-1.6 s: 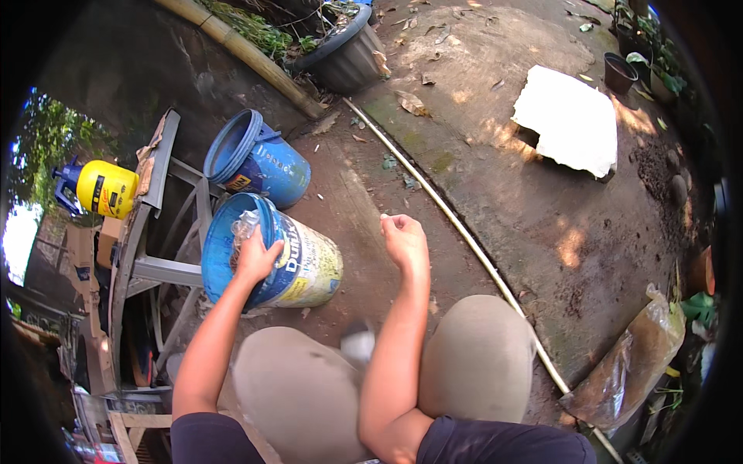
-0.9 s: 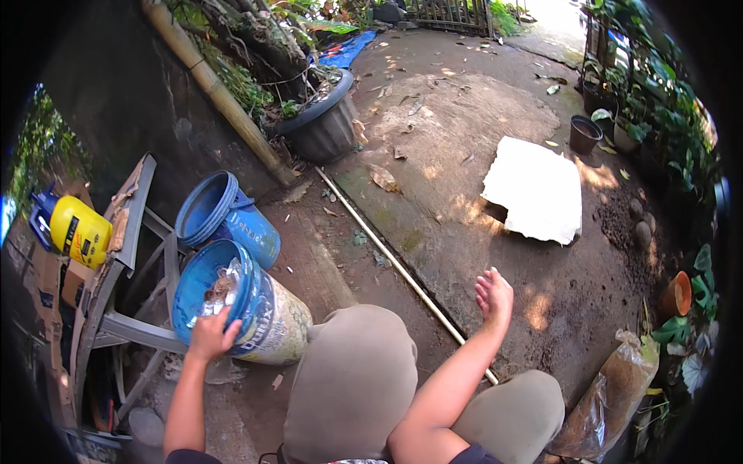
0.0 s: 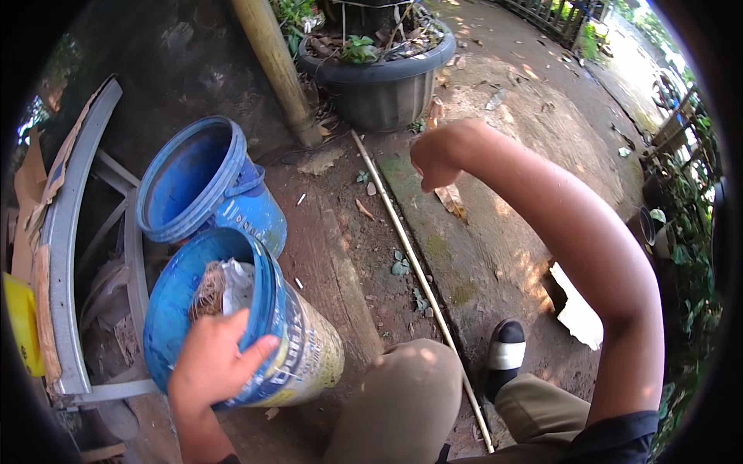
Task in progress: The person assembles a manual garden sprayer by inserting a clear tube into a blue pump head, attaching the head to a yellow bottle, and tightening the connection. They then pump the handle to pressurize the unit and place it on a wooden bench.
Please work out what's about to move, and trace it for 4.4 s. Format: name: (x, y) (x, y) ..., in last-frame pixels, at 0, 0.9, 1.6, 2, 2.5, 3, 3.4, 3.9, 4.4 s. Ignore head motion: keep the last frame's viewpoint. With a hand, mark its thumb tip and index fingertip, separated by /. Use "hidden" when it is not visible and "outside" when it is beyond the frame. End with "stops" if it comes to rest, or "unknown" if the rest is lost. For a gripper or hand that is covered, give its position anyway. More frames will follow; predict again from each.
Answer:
blue and white Dulux paint bucket: (244, 322) (276, 358) (272, 363) (275, 361) (276, 361) (276, 363) (274, 369) stops
white cigarette butt: (298, 283) (298, 283) (298, 283) (298, 283) (298, 283) (298, 283) (309, 264) hidden hidden
left hand: (275, 344)/(258, 340) (361, 422)/(337, 432) (356, 423)/(335, 413) (352, 423)/(333, 412) (354, 420)/(334, 409) (358, 422)/(329, 416) (358, 422)/(327, 414) (276, 399)/(255, 382) (224, 396)/(217, 391)
right hand: (424, 186)/(431, 173) (300, 205)/(296, 205) (303, 285)/(298, 285) (312, 281)/(308, 284) (354, 211)/(354, 212) (353, 225)/(350, 222) (317, 263)/(306, 255) (307, 245)/(305, 240) (243, 334)/(217, 327)

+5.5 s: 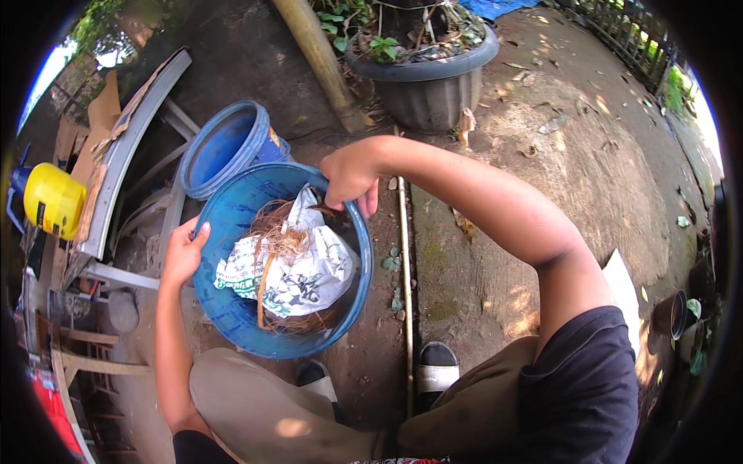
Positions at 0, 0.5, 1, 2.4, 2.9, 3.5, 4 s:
blue and white Dulux paint bucket: (282, 260) (330, 201) (317, 207) (338, 199) stops
large brown dry leaf: (463, 224) (463, 224) (463, 221) (309, 205) stops
crumpled pale pinkish dry leaf: (467, 124) (467, 124) (467, 124) (467, 124) (448, 141) (469, 153) (448, 133)
green leafy sprig: hidden hidden hidden hidden (470, 37) (443, 91) (433, 64)
left hand: (213, 225)/(217, 216) (263, 172)/(254, 166) (248, 180)/(237, 177) (266, 170)/(260, 173) (267, 170)/(262, 171) stops
right hand: (343, 210)/(348, 210) (453, 179)/(457, 156) (461, 212)/(453, 205) (373, 86)/(371, 85) (470, 79)/(470, 90) (462, 99)/(473, 107) (436, 62)/(437, 81)

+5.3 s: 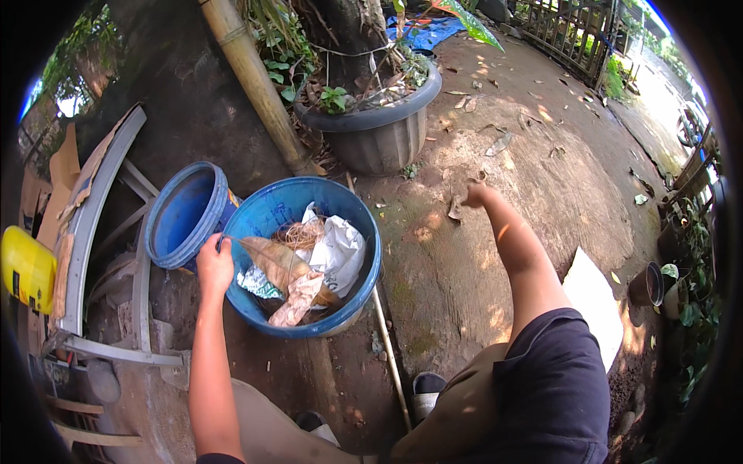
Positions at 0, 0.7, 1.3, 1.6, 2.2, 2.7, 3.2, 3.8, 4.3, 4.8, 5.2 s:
blue and white Dulux paint bucket: (301, 258) (303, 256) (307, 257) (306, 256) (402, 198) (394, 187) (404, 192) (408, 184) (400, 192) (387, 231) (385, 230)
small curled brown leaf: (454, 209) (411, 163) hidden hidden hidden hidden hidden hidden hidden hidden hidden
narrow tan dry leaf: hidden hidden hidden hidden hidden (532, 259) (536, 263) (537, 136) hidden hidden hidden
left hand: (225, 238)/(222, 234) (228, 237)/(226, 235) (234, 232)/(234, 229) (232, 253)/(237, 231) (316, 218)/(314, 185) (329, 172)/(327, 144) (337, 158)/(329, 147) (349, 157)/(335, 149) (332, 164)/(328, 150) (355, 159)/(354, 150) (352, 160)/(348, 154)
right hand: (459, 205)/(466, 191) (413, 174)/(417, 176) (291, 176)/(310, 170) (352, 209)/(356, 221) (442, 131)/(441, 127) (470, 136)/(458, 145) (528, 272)/(527, 260) (522, 156)/(518, 141) (512, 149)/(512, 148) (476, 185)/(478, 178) (442, 177)/(444, 165)

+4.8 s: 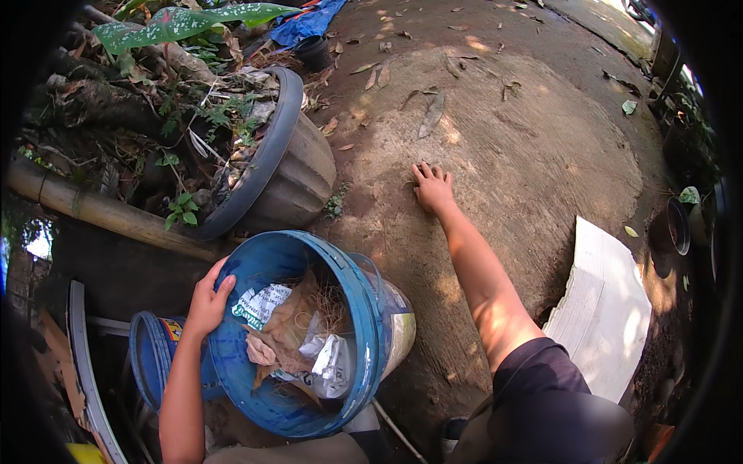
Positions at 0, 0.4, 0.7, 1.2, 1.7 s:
blue and white Dulux paint bucket: (309, 334) (307, 331) (306, 333) (311, 316) (301, 327)
right hand: (419, 184)/(418, 172) (374, 193)/(370, 176) (375, 204)/(373, 199) (387, 183)/(385, 177) (285, 181)/(288, 181)

